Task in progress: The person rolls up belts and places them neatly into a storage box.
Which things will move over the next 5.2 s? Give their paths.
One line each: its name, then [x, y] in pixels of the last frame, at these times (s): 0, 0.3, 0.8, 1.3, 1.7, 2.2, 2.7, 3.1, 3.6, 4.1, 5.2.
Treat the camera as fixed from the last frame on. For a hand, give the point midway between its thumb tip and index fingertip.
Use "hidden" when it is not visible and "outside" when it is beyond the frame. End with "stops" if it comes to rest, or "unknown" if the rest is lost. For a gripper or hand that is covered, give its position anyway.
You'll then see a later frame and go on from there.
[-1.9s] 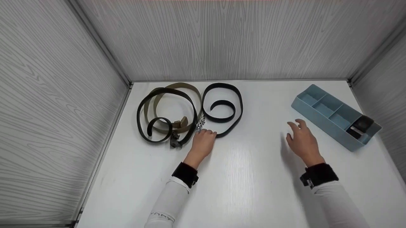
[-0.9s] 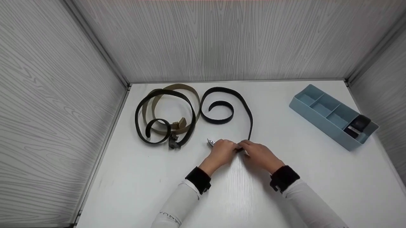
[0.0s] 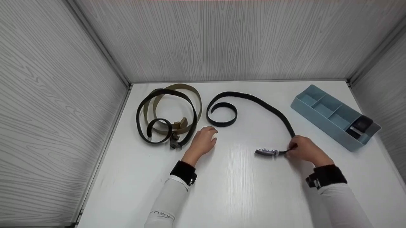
left hand: [214, 132] [218, 129] [223, 131] [218, 153] [220, 153] [225, 153] [223, 138] [226, 139] [237, 144] [230, 142] [235, 151]
right hand: [285, 148] [297, 146] [297, 145] [293, 138] [269, 134] [243, 151] [234, 159] [235, 156] [241, 152] [240, 148] [242, 145]

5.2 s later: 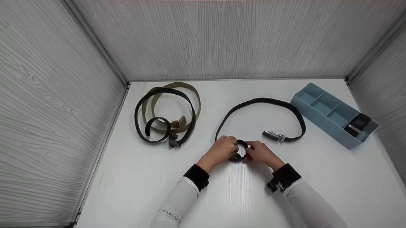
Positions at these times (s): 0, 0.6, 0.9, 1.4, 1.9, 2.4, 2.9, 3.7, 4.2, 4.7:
right hand: [241, 143] [240, 150] [239, 150] [238, 151] [270, 133] [293, 136] [242, 146] [239, 150] stops

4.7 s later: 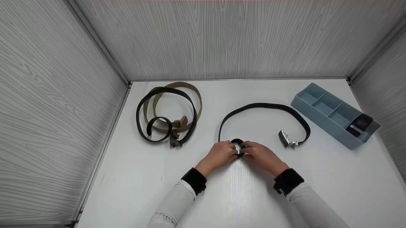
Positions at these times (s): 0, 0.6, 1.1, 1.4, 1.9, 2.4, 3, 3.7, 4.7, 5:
black belt with silver buckle: [244, 108] [244, 106] [243, 109] [242, 110] [241, 114] [241, 117] [240, 124] [238, 129] [239, 134] [238, 136]
left hand: [234, 153] [231, 148] [231, 146] [221, 135] [224, 141] [225, 139] [225, 140] [229, 140] stops
right hand: [240, 151] [241, 150] [241, 150] [240, 152] [238, 153] [237, 157] [238, 146] [242, 142] stops

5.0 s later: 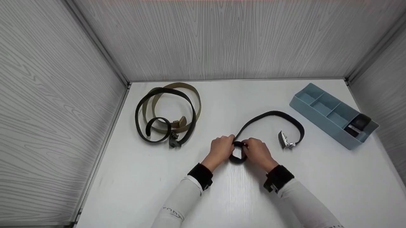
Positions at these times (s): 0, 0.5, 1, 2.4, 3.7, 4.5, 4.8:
black belt with silver buckle: [237, 136] [236, 137] [237, 139] [239, 145] [234, 139] [232, 138] [235, 141]
left hand: [229, 140] [229, 141] [228, 141] [231, 145] [218, 139] [217, 140] [220, 142]
right hand: [240, 144] [242, 148] [240, 148] [242, 149] [292, 152] [289, 138] [243, 143]

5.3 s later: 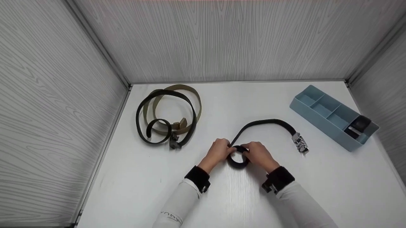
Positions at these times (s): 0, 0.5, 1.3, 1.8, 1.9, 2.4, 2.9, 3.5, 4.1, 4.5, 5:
right hand: [239, 147] [241, 147] [242, 146] [244, 149] [243, 148] [246, 151] [243, 149] [244, 150] [242, 147] [246, 151] [245, 147]

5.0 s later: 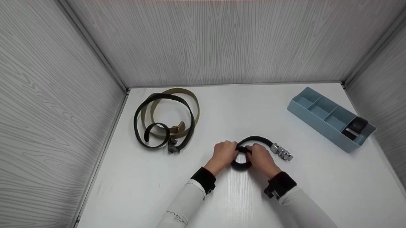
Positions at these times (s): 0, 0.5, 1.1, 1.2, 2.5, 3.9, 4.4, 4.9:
black belt with silver buckle: [244, 152] [244, 153] [244, 154] [244, 154] [245, 158] [245, 167] [243, 161] [242, 158]
left hand: [232, 147] [232, 148] [233, 147] [234, 147] [233, 151] [239, 157] [242, 147] [242, 141]
right hand: [244, 150] [249, 154] [248, 154] [248, 152] [246, 152] [252, 143] [251, 151] [248, 151]

